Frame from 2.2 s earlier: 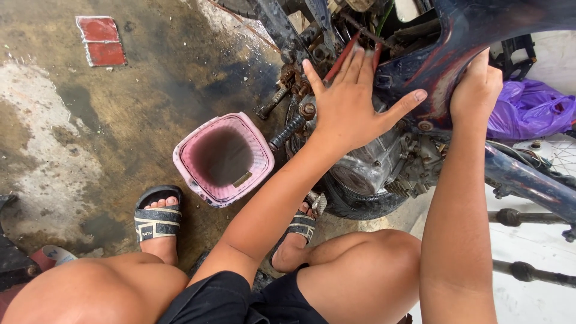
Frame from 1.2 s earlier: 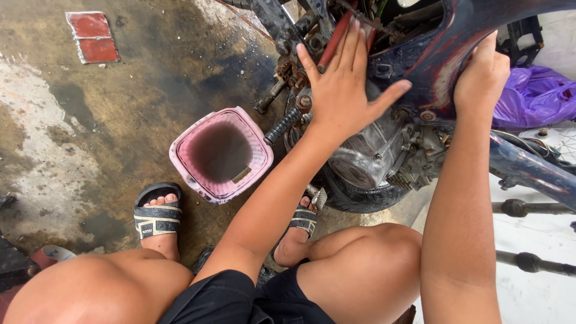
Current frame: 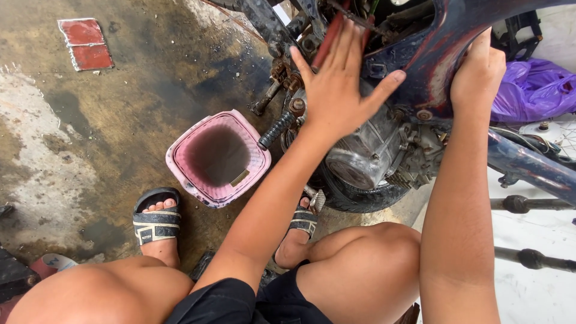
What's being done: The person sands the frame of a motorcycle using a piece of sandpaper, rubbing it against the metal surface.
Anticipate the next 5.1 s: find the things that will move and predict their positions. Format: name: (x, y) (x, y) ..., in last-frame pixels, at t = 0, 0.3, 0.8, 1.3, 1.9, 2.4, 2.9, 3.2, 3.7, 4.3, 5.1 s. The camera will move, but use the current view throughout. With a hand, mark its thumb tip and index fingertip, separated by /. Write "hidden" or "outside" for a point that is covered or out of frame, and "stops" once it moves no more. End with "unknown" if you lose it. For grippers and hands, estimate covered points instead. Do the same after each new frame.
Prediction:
folded red sandpaper: (341, 34) (341, 35) (349, 53) (345, 42) (350, 46) (353, 47) (357, 39) (378, 41) (398, 30) (422, 52) (421, 19)
left hand: (398, 83)/(359, 27) (398, 77)/(359, 24) (402, 86)/(368, 35) (401, 85)/(363, 29) (408, 92)/(367, 35) (413, 91)/(367, 35) (413, 81)/(383, 31) (435, 81)/(413, 19) (457, 90)/(436, 9) (478, 113)/(457, 22) outside
right hand: (492, 25)/(480, 71) (491, 25)/(480, 73) (492, 26)/(481, 70) (490, 27)/(478, 68) (490, 26)/(480, 72) (491, 24)/(479, 71) (488, 30)/(475, 67) (485, 32)/(469, 64) (481, 36)/(471, 66) (485, 31)/(476, 72) (481, 36)/(466, 56)

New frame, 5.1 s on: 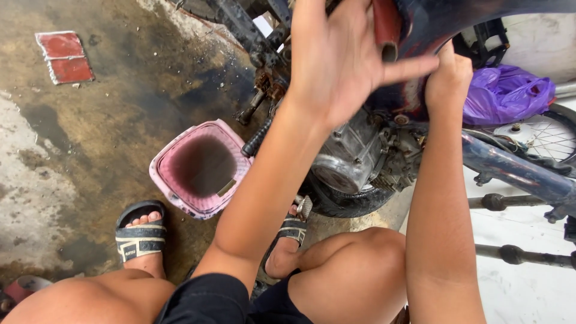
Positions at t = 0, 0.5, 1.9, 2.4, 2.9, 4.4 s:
folded red sandpaper: (385, 25) hidden (401, 7) (405, 9) (385, 2) (389, 12)
right hand: (450, 41)/(438, 60) (445, 36)/(437, 61) (432, 50)/(425, 52) (443, 31)/(418, 65) (448, 33)/(422, 66) (443, 31)/(424, 70)

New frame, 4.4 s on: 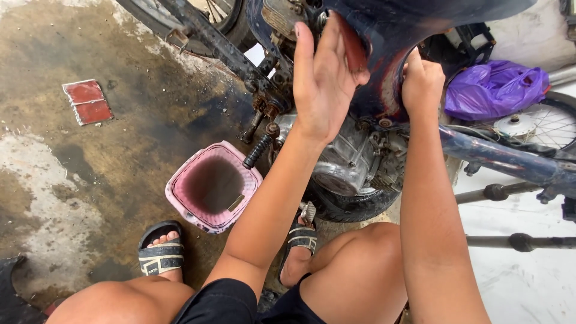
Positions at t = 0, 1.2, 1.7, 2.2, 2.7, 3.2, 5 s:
folded red sandpaper: (353, 45) (346, 48) (347, 49) (347, 50) (347, 50) (341, 52) (345, 57)
left hand: (299, 30)/(362, 7) (363, 61)/(359, 37) (365, 105)/(355, 101) (340, 69)/(353, 70) (341, 53)/(346, 31) (338, 63)/(333, 36) (343, 64)/(345, 34)
right hand: (413, 49)/(403, 83) (414, 49)/(405, 84) (369, 191)/(350, 188) (248, 219)/(263, 220) (275, 194)/(293, 201) (440, 53)/(439, 24) unknown

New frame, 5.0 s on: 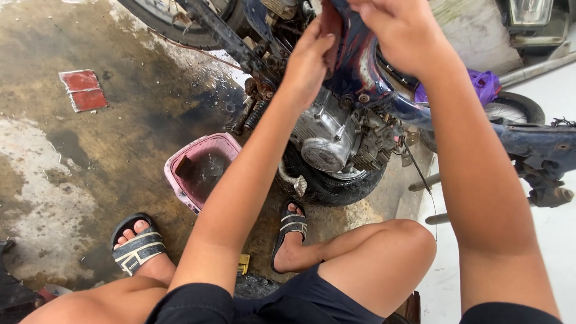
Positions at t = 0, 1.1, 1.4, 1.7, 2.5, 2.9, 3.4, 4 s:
left hand: (331, 36)/(330, 14) (346, 51)/(337, 14) (345, 52)/(337, 13) (345, 52)/(337, 12) (340, 50)/(343, 17) (334, 66)/(340, 29) (354, 58)/(341, 21) (352, 52)/(336, 9)

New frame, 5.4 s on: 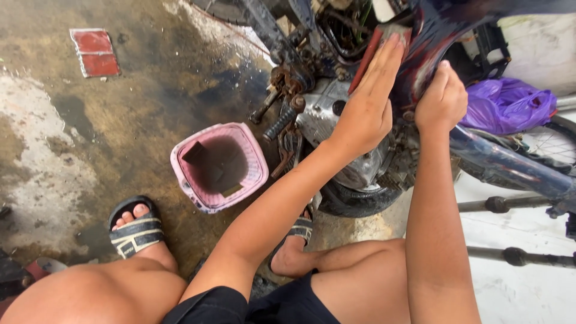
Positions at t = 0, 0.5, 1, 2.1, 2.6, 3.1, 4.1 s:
folded red sandpaper: (380, 54) (404, 30) (402, 33) (392, 12) (398, 8) (388, 12) (402, 15)
left hand: (388, 82)/(404, 40) (403, 43)/(416, 12) (391, 26)/(388, 7) (388, 24)/outside (403, 29)/outside (418, 37)/outside (436, 28)/outside
right hand: (448, 65)/(434, 72) (447, 64)/(434, 86) (447, 63)/(436, 89) (441, 62)/(428, 83) (443, 63)/(433, 90) stops

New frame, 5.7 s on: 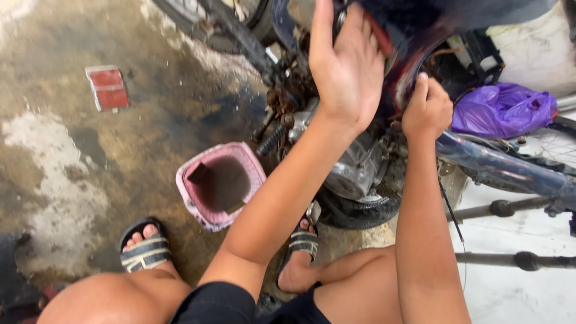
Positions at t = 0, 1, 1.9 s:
folded red sandpaper: (379, 34) (356, 55) (359, 102)
left hand: outside (429, 78)/(387, 27) (345, 126)/(357, 98)
right hand: (427, 68)/(419, 92) (437, 77)/(419, 96) (429, 71)/(424, 75)

